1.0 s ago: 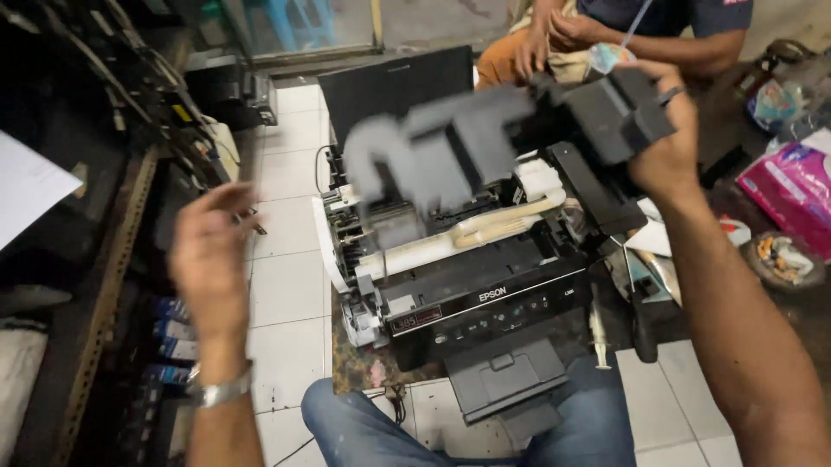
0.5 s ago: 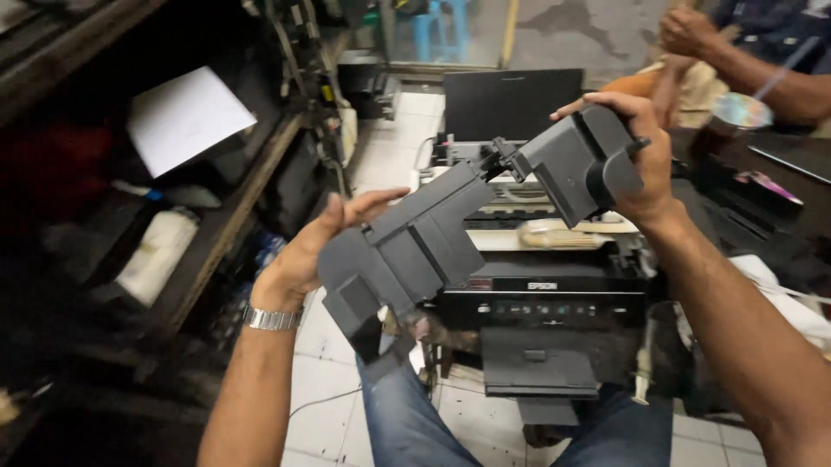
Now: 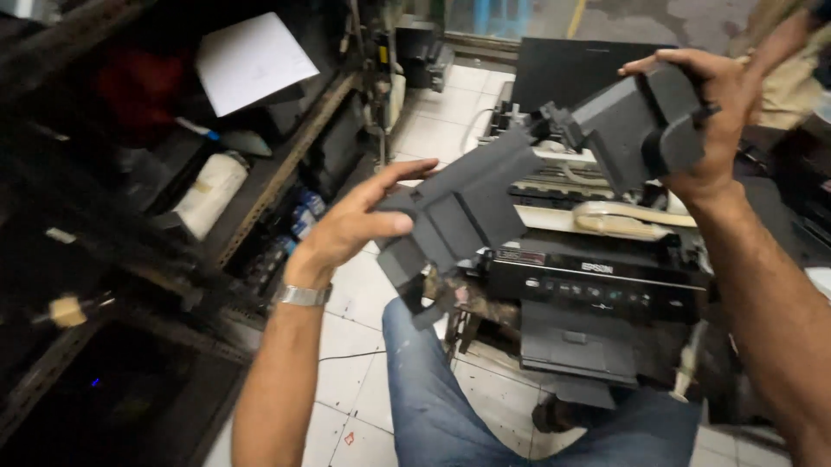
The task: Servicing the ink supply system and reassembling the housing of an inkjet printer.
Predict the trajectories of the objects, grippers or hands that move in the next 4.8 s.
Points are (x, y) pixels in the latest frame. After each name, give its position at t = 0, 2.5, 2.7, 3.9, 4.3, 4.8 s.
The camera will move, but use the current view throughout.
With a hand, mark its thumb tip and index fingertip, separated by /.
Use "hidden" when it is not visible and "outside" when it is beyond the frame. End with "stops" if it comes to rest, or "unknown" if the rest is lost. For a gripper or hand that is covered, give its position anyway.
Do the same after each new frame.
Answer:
dark grey printer side cover: (532, 156) hidden (654, 78) outside outside outside
open Epson inkjet printer: (584, 221) (584, 221) (584, 221) (559, 220) (525, 219) (509, 219)
plastic syringe: (688, 361) outside outside outside stops
right hand: (656, 92)/(663, 48) outside outside outside outside outside

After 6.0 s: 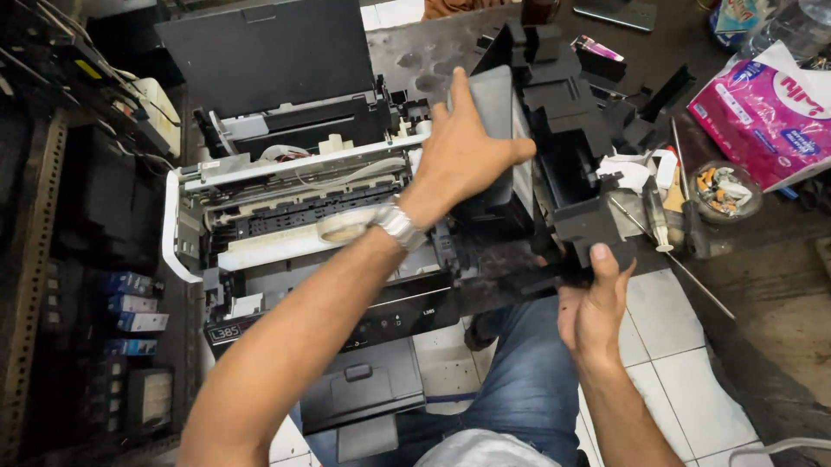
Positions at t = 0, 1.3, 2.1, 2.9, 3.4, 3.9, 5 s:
dark grey printer side cover: (561, 156) (486, 217) (489, 142) (489, 142) (489, 142) (491, 189) (482, 183)
black ink tank unit with tubes: (491, 143) (541, 102) (555, 140) (576, 122) (584, 119) (584, 132) (571, 149)
left hand: (532, 149)/(453, 68) (559, 71)/(483, 17) (601, 114)/(539, 79) (489, 191)/(488, 181) (487, 191)/(484, 192) (490, 178)/(527, 136) (470, 160)/(508, 139)
right hand: (600, 247)/(609, 232) (478, 267)/(521, 230) (566, 209)/(573, 218) (537, 189)/(587, 165) (542, 187)/(592, 166) (536, 198)/(591, 172) (527, 218)/(585, 193)

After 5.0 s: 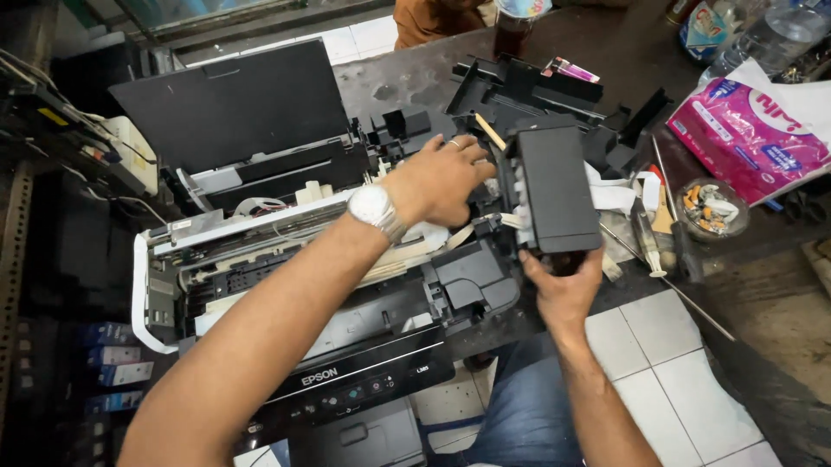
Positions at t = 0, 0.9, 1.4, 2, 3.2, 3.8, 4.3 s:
dark grey printer side cover: (467, 223) (472, 192) (457, 197) (460, 199) (441, 206) (445, 240) (442, 238)
black ink tank unit with tubes: (556, 192) (555, 166) (533, 204) (506, 207) (506, 207) (566, 187) (571, 181)
left hand: (453, 200)/(491, 174) (465, 227)/(455, 223) (380, 157)/(372, 157) (421, 144)/(398, 121) (416, 302)/(413, 291) (462, 227)/(484, 206) (457, 227)/(460, 220)
right hand: (516, 254)/(572, 225) (510, 228)/(565, 200) (504, 265)/(560, 227) (534, 299)/(598, 249) (533, 285)/(566, 261) (540, 241)/(602, 186) (540, 239)/(607, 184)

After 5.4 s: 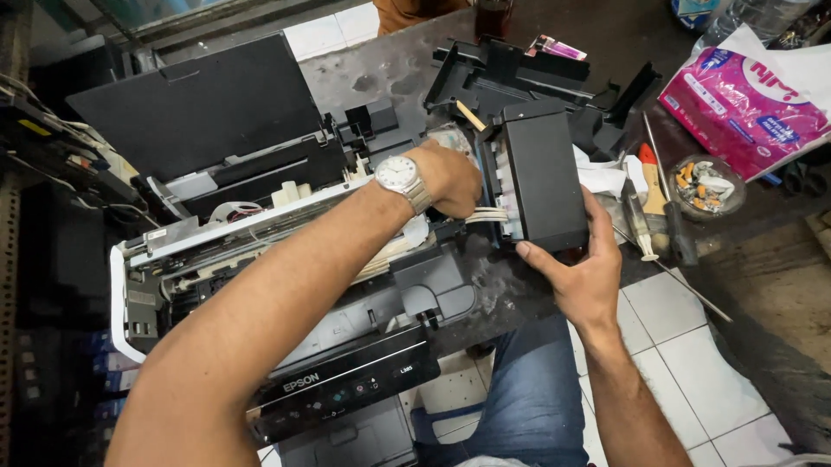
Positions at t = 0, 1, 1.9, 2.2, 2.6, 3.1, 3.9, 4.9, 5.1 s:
dark grey printer side cover: (426, 240) (429, 255) (420, 207) (426, 206) (418, 208) (431, 199) stops
black ink tank unit with tubes: (541, 179) (537, 182) (508, 202) (508, 202) (508, 202) (521, 205) (521, 208) (517, 197) (516, 197)
left hand: (452, 205)/(443, 188) (489, 221)/(471, 201) (173, 238)/(182, 214) (124, 414)/(92, 395) (116, 453)/(136, 396) (144, 430)/(112, 403) (181, 424)/(141, 411) (435, 315)/(433, 260) (448, 301)/(440, 242)
right hand: (516, 245)/(581, 187) (514, 246)/(575, 188) (499, 331)/(506, 309) (478, 314)/(477, 278) (458, 309)/(462, 268) (467, 228)/(474, 225) (470, 226)/(476, 220) (467, 228)/(475, 221) (461, 223)/(475, 222)

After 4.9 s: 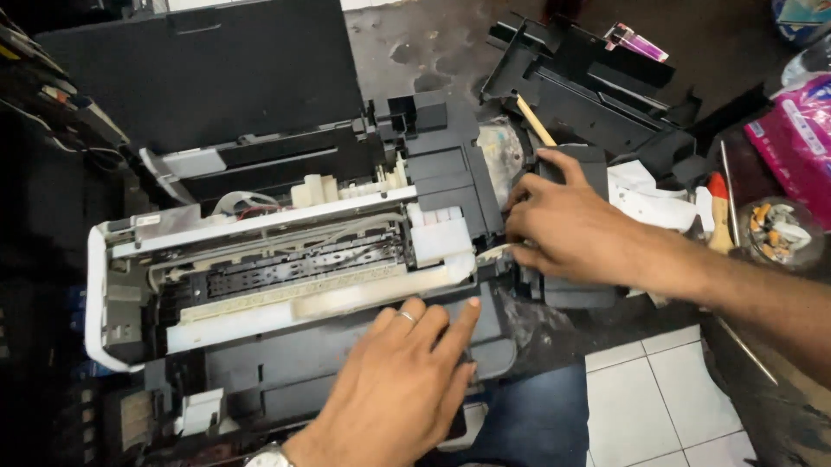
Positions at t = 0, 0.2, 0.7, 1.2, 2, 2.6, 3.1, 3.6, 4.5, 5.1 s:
dark grey printer side cover: (474, 221) (468, 220) (470, 214) (469, 205) (479, 218) (474, 232) (472, 230) (464, 231) (475, 245) (475, 245)
open Epson inkjet printer: (292, 305) (292, 305) (292, 305) (292, 305) (292, 305) (307, 299) (315, 293) (301, 321) (294, 343) (300, 302)
left hand: (477, 373)/(480, 303) (490, 352)/(487, 279) (481, 288)/(485, 259) (480, 293)/(484, 243) (284, 304)/(283, 272) (102, 405)/(131, 362) (67, 431)/(134, 360) (63, 418)/(130, 369) (187, 356)/(144, 307) (343, 194)/(332, 207)
right hand: (512, 258)/(521, 249) (510, 254)/(524, 253) (507, 236)/(531, 244) (519, 269)/(539, 262) (545, 270)/(529, 235) (517, 346)/(507, 287) (497, 357)/(513, 306) (407, 67)/(416, 64) (497, 115)/(507, 117) (491, 13)/(512, 40)

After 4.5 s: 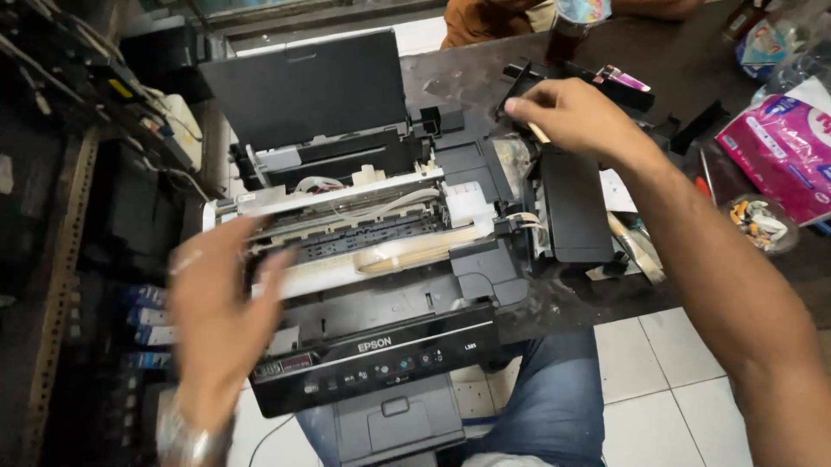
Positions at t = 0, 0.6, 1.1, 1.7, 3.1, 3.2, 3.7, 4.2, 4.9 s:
dark grey printer side cover: (493, 201) (493, 201) (484, 189) (483, 191) (469, 190) (469, 189) (476, 189) stops
left hand: (286, 256)/(261, 220) (389, 176)/(379, 186) (383, 172)/(375, 182) (383, 177)/(376, 178) (396, 174)/(376, 181) (394, 173)/(372, 184) (421, 202)/(419, 191) (366, 417)/(369, 414) (439, 149)/(435, 118)
right hand: (507, 105)/(514, 114) (501, 37)/(518, 65) (474, 45)/(469, 100) (458, 76)/(477, 120) (561, 312)/(573, 283) (522, 321)/(526, 281) (683, 235)/(674, 226) (653, 217)/(655, 191) (492, 111)/(496, 57)

